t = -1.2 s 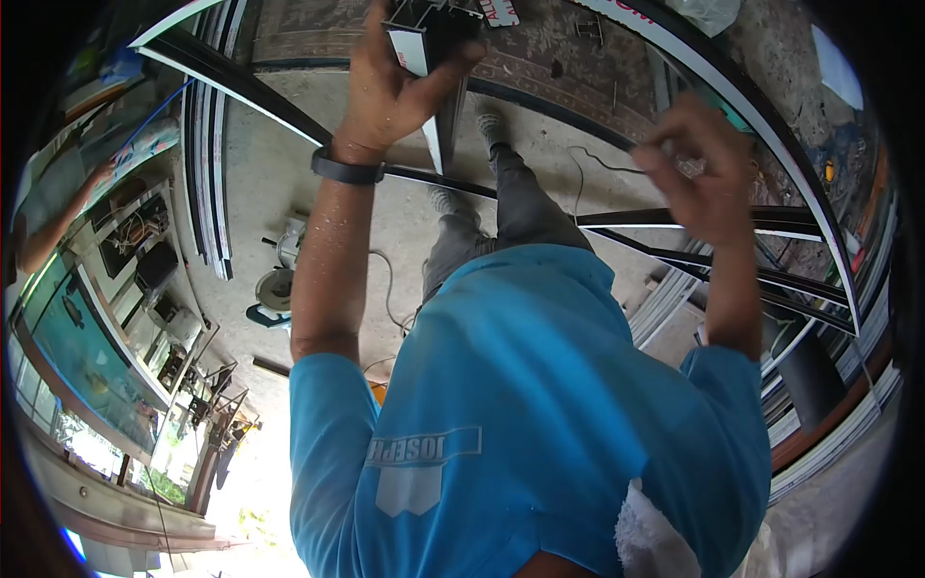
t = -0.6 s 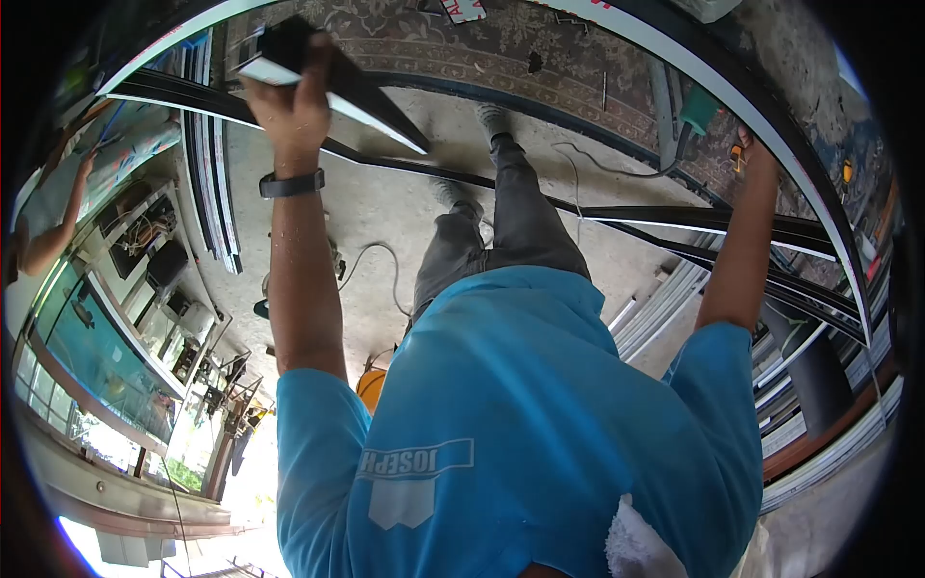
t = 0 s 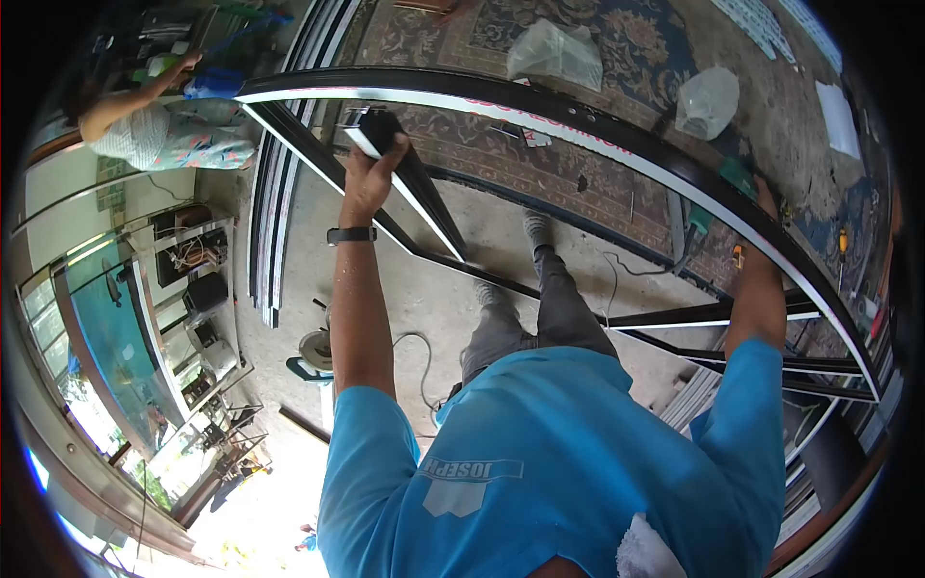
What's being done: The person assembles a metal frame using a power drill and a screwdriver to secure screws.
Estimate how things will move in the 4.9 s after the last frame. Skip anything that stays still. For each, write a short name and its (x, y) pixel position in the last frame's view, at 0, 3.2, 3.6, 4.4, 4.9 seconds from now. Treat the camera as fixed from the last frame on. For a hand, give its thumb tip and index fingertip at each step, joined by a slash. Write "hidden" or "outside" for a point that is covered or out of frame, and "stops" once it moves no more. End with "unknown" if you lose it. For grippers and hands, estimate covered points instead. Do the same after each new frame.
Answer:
green corded power drill: (718, 192) hidden hidden hidden (507, 279)

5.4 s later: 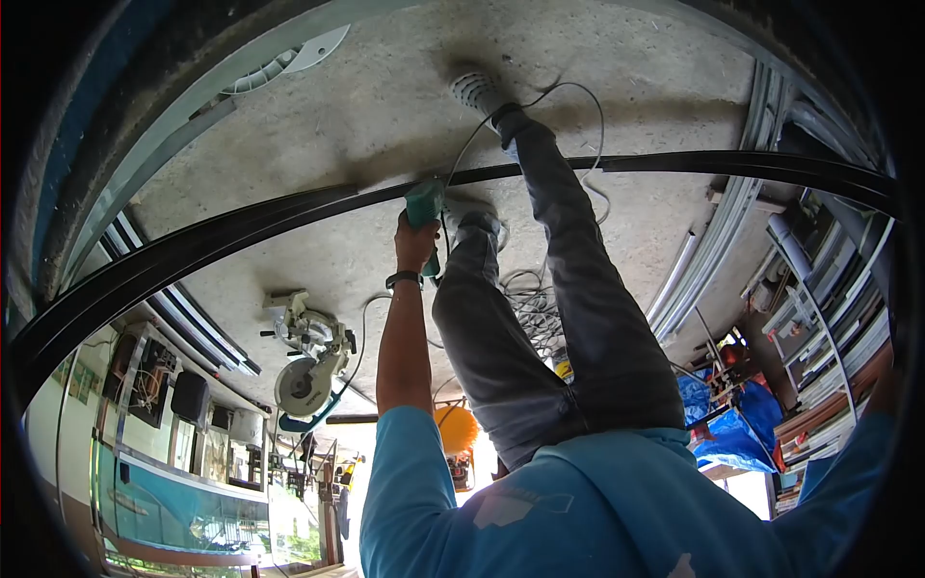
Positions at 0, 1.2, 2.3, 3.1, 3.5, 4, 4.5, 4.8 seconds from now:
short black and white aluminum bar: hidden hidden hidden (64, 378) (64, 378) (64, 378) (66, 329) (60, 387)
green corded power drill: (423, 207) (434, 201) (439, 187) (380, 390) outside hidden hidden hidden
left hand: (435, 222)/(421, 213) (445, 214)/(422, 198) (450, 200)/(426, 189) (416, 483)/(370, 445) outside unknown

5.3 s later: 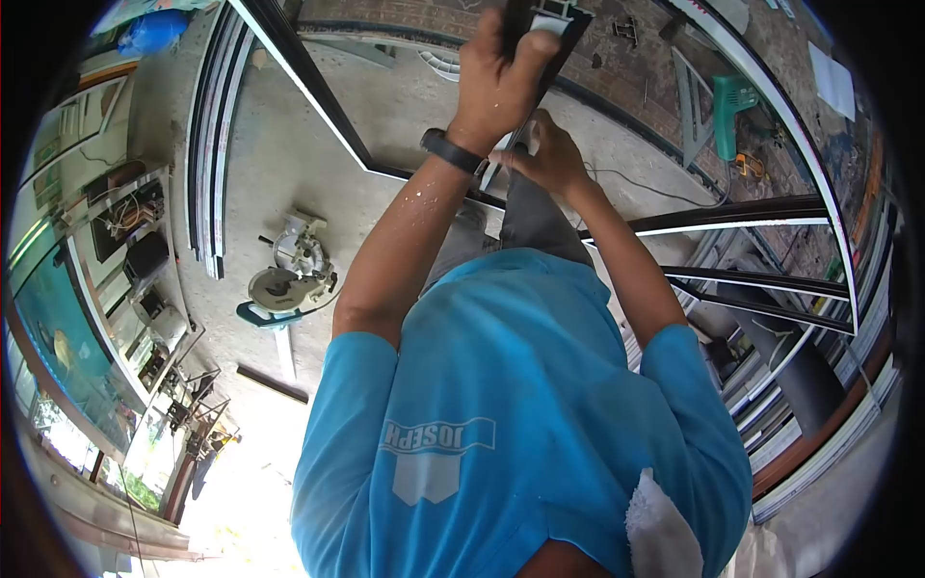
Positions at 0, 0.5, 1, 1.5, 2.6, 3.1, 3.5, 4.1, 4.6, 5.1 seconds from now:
short black and white aluminum bar: (535, 84) (562, 85) (573, 80) (580, 75) (557, 96) (567, 79) (565, 73) (568, 72) (573, 73) (563, 70)
left hand: (547, 36)/(533, 28) (589, 64)/(552, 53) (614, 66)/(581, 53) (630, 66)/(599, 46) (656, 23)/outside (655, 15)/outside (644, 5)/outside (658, 9)/outside (646, 11)/outside (647, 9)/outside
right hand: (500, 151)/(529, 117) (507, 156)/(529, 117) (520, 154)/(540, 117) (529, 148)/(549, 118) (680, 114)/(672, 100) outside outside outside outside outside

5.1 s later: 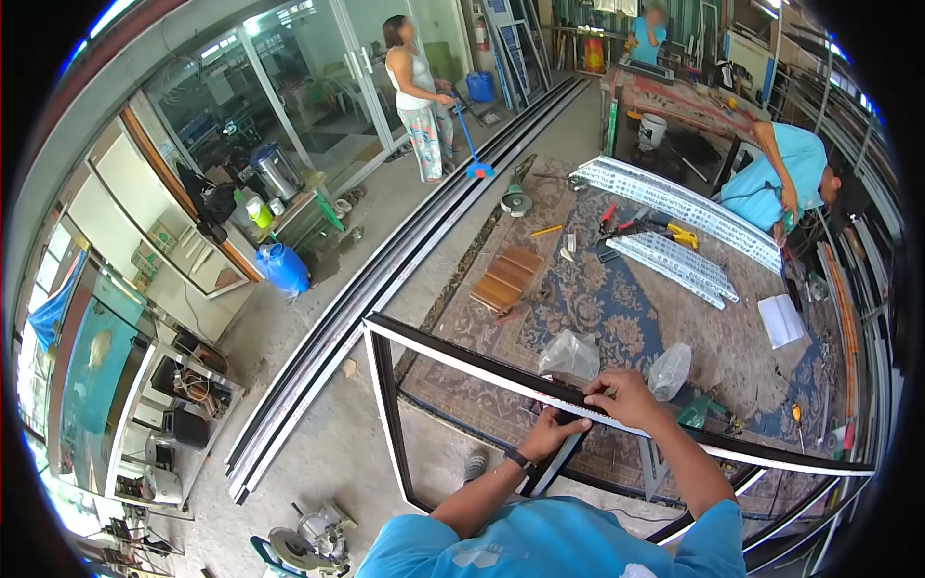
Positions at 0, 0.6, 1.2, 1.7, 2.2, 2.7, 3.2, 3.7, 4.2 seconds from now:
right hand: (590, 401)/(592, 392) (590, 399)/(592, 394) (584, 398)/(592, 393) (584, 399)/(593, 391) (587, 398)/(594, 392) (585, 397)/(595, 393) (583, 398)/(592, 393) (597, 417)/(606, 411) (598, 427)/(595, 423)

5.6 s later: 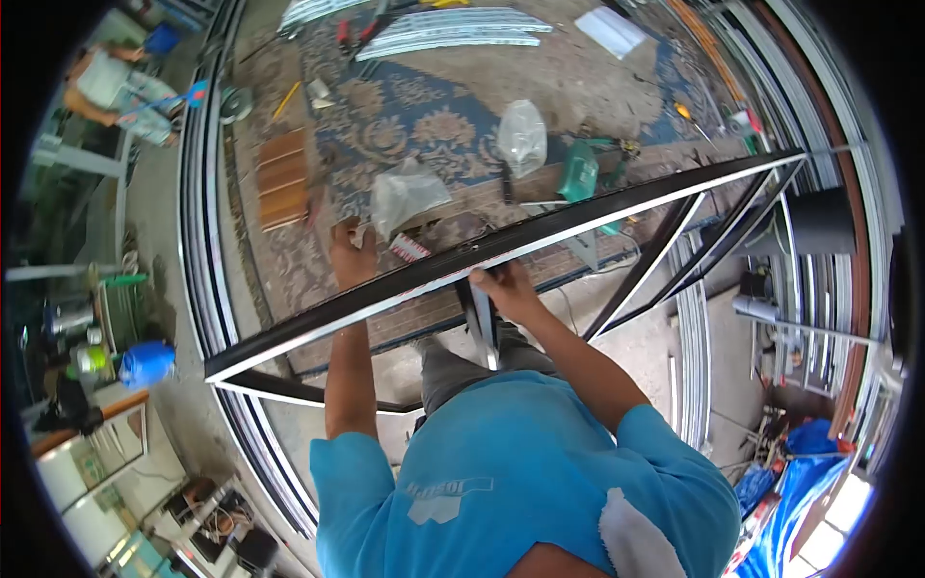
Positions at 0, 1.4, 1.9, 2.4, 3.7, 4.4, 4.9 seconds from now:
short black and white aluminum bar: (481, 318) (510, 307) (535, 292) (521, 301) (466, 355) (479, 323) (479, 319)
yellow and black screwdriver: (688, 116) (688, 116) (688, 116) (716, 155) (320, 221) (372, 166) (391, 147)
left hand: (373, 232)/(361, 221) (434, 292)/(432, 266) (469, 263)/(455, 248) (448, 272)/(441, 256) (117, 185)/(183, 124) (271, 57)/(315, 73) (317, 30)/(347, 55)
right hand: (468, 276)/(473, 253) (697, 149)/(708, 145) (698, 145)/(704, 139) (710, 194)/(710, 194) (513, 288)/(532, 251) (473, 272)/(473, 255) (469, 270)/(469, 255)

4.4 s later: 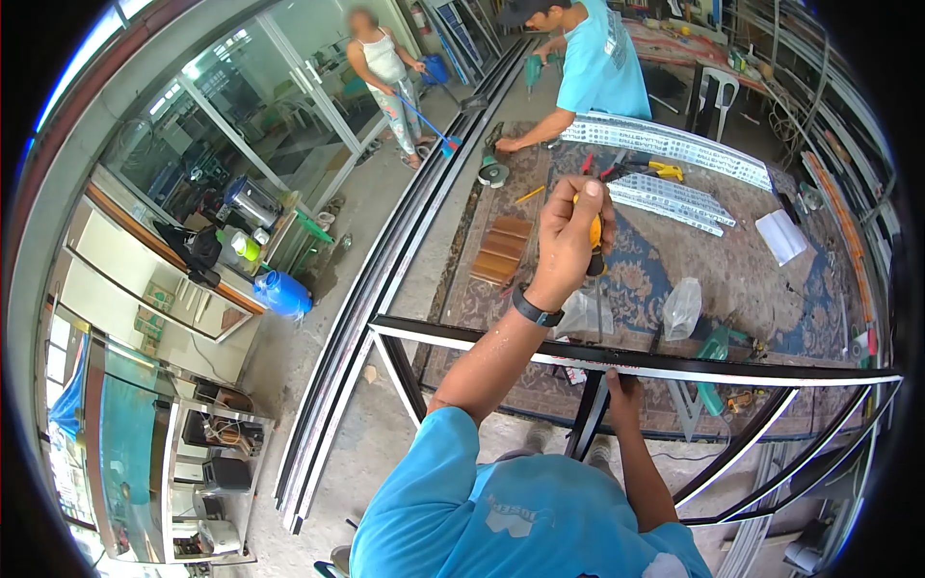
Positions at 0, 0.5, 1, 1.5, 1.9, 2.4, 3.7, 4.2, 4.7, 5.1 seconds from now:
yellow and black screwdriver: (596, 257) (607, 254) (622, 266) (620, 264) (621, 264) (622, 263) (621, 274) (632, 274) (620, 273) (623, 264)
left hand: (592, 185)/(600, 201) (607, 184)/(612, 199) (637, 199)/(642, 219) (637, 199)/(639, 219) (638, 200)/(642, 218) (642, 207)/(643, 218) (642, 202)/(644, 226) (656, 212)/(652, 230) (635, 200)/(640, 223) (637, 198)/(646, 217)

